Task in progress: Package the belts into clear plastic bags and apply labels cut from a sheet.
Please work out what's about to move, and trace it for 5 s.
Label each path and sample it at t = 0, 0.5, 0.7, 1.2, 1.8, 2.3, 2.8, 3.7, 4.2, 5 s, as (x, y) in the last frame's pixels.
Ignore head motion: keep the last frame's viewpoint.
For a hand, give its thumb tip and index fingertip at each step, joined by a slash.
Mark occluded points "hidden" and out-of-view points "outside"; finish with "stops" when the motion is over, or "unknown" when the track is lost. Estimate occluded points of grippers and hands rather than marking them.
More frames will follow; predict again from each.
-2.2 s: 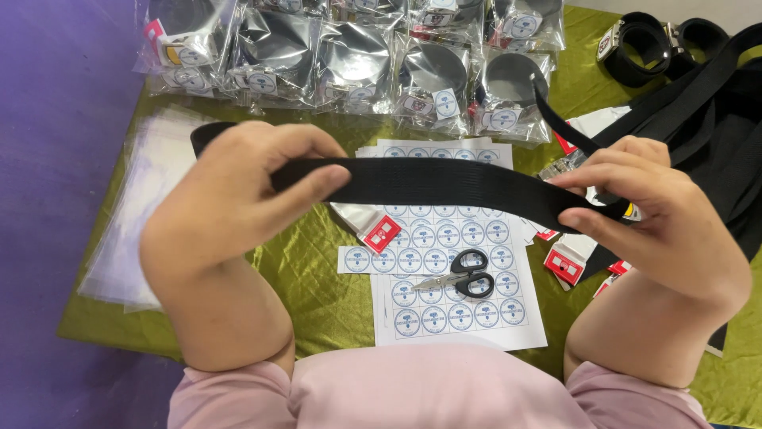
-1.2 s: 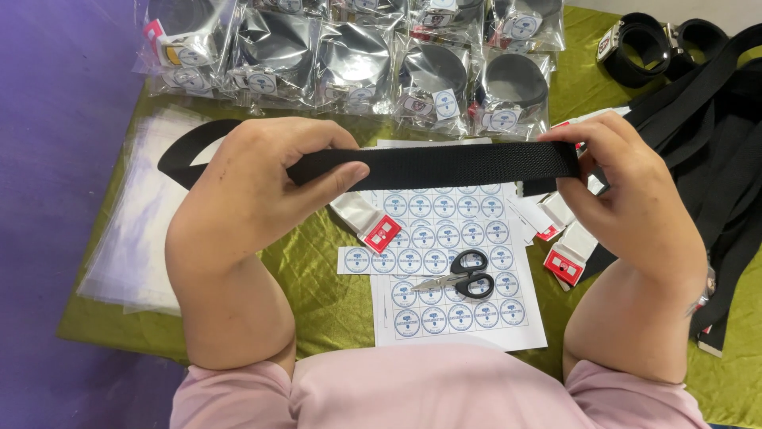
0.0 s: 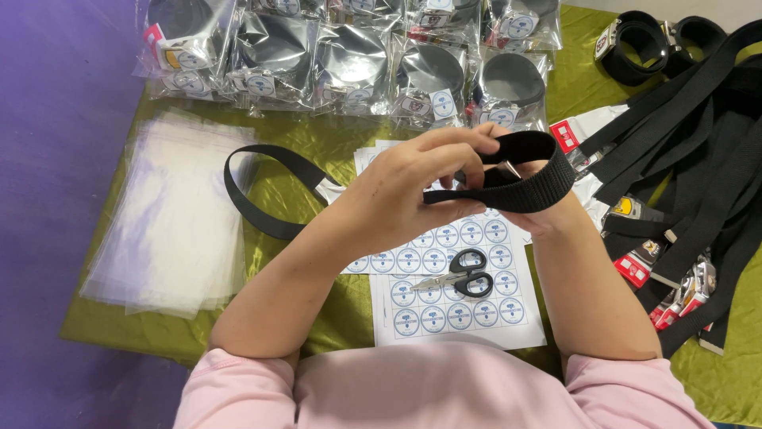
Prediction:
black webbing belt with buckle and red tag: (494, 191) (457, 155) (444, 193) (444, 206) (457, 145) (440, 177) (450, 156) (449, 177) (469, 156) (475, 157)
left hand: (480, 207)/(469, 187) (451, 180)/(451, 127) (437, 207)/(448, 169) (445, 214)/(451, 179) (432, 177)/(431, 123) (444, 200)/(459, 149) (441, 178)/(440, 130) (447, 198)/(456, 144) (431, 182)/(445, 114) (440, 185)/(446, 145)
right hand: (480, 179)/(477, 151) (486, 167)/(491, 109) (479, 204)/(475, 129) (456, 232)/(445, 182) (532, 163)/(526, 115) (467, 195)/(469, 157) (498, 182)/(487, 145) (480, 204)/(481, 140) (520, 167)/(517, 125) (515, 180)/(522, 130)

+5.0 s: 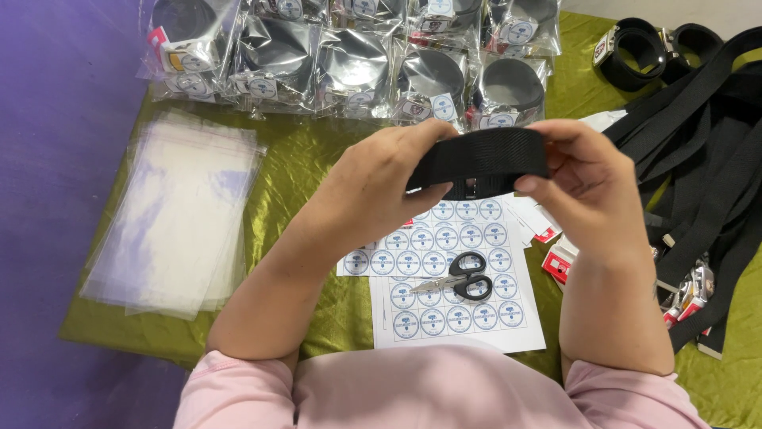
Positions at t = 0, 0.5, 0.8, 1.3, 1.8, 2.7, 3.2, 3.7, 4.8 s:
black webbing belt with buckle and red tag: (479, 161) (476, 182) (481, 176) (479, 166) (491, 174) (445, 175) (430, 181) (424, 185) (435, 192)
left hand: (444, 188)/(450, 149) (456, 203)/(465, 154) (458, 201)/(466, 154) (457, 197)/(464, 142) (470, 196)/(486, 158) (415, 206)/(427, 190) (345, 180)/(342, 164) (222, 193)/(209, 173) (503, 394)/(587, 367)
right hand: (518, 184)/(525, 134) (480, 201)/(486, 143) (508, 189)/(517, 149) (504, 181)/(512, 135) (543, 168)/(536, 129) (446, 208)/(442, 190) (426, 214)/(428, 173) (421, 204)/(426, 162) (437, 224)/(445, 196)

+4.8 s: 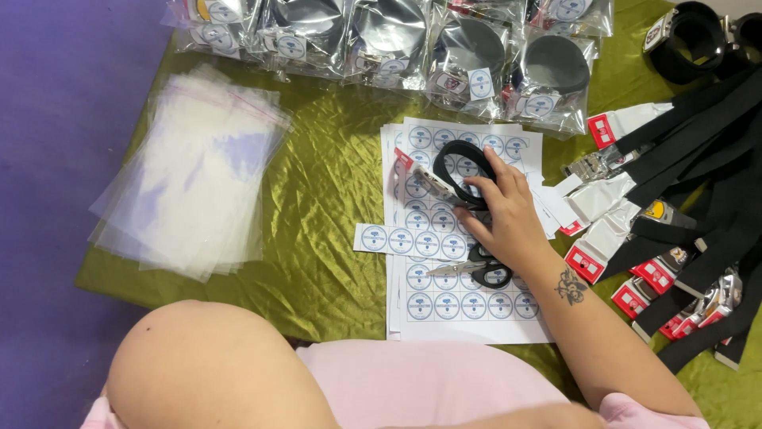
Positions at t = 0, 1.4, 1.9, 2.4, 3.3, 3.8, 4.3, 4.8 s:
black webbing belt with buckle and red tag: (458, 176) (465, 177) (465, 171) (482, 174) (484, 209) (477, 220) (477, 202) (458, 189)
clear plastic bag: (200, 173) (310, 146) (333, 142) (320, 138) (343, 133) (370, 154) (386, 132) (413, 146)
left hand: (545, 387)/(639, 370) (368, 162)/(379, 150) (424, 187)/(430, 180) (370, 169)/(387, 157) (373, 172)/(385, 145) (439, 233)/(468, 220) (435, 221)/(473, 207) (466, 265)/(500, 247)
right hand: (457, 209)/(468, 181) (469, 205)/(472, 185) (471, 196)/(475, 178) (489, 193)/(495, 180) (506, 223)/(502, 220) (492, 226)/(485, 226) (503, 200)/(476, 204) (490, 217)/(478, 211)

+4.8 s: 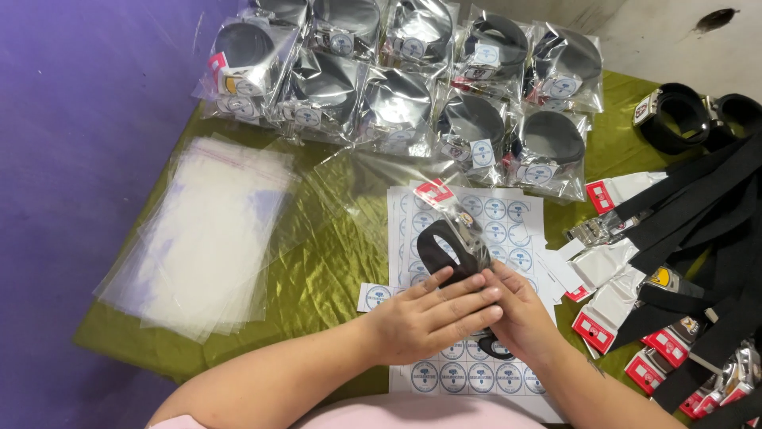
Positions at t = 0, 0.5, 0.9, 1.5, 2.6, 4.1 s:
black webbing belt with buckle and red tag: (455, 248) (470, 250) (463, 245) (465, 240) (461, 227) (461, 219)
clear plastic bag: (411, 214) (428, 202) (407, 202) (465, 242) (486, 241) (484, 245)
left hand: (463, 328)/(496, 311) (371, 214)/(378, 177) (415, 220)/(417, 185) (482, 255)/(468, 236) (430, 208)/(446, 198) (454, 233)/(464, 201)
right hand: (487, 277)/(475, 269) (494, 270)/(470, 249) (474, 266)/(464, 259) (476, 270)/(483, 259) (492, 270)/(493, 251) (483, 261)/(500, 234)

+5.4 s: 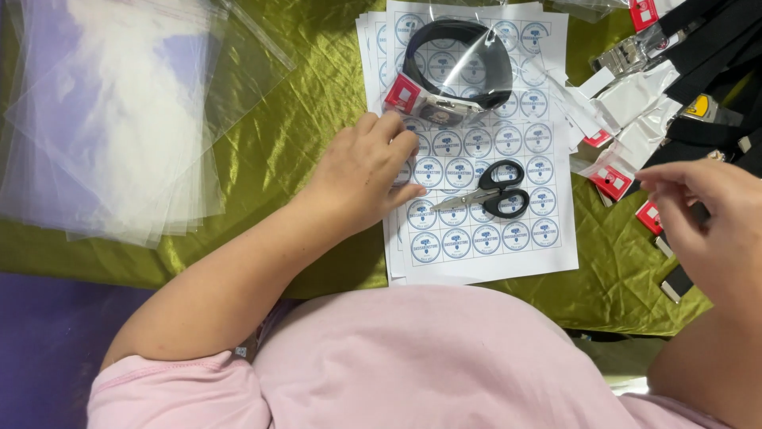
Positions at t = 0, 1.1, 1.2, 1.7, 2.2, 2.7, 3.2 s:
black-handled scissors: (488, 194) (483, 180) (479, 178) (471, 241) (467, 258) stops
strip of round blue logo labels: (419, 173) (417, 183) (413, 178) (388, 152) (399, 190) (411, 197) (413, 198)
left hand: (420, 192)/(404, 156) (409, 196)/(415, 162) (407, 186)/(419, 147) (396, 160)/(397, 162) (412, 202)/(390, 216) (420, 206)/(393, 219) (422, 207)/(400, 220)
right hand: (652, 184)/(629, 178) (490, 206)/(473, 185) (474, 209)/(466, 188) (467, 278)/(463, 256) (479, 283)/(455, 268) (470, 280)/(457, 276) (470, 282)/(458, 275)

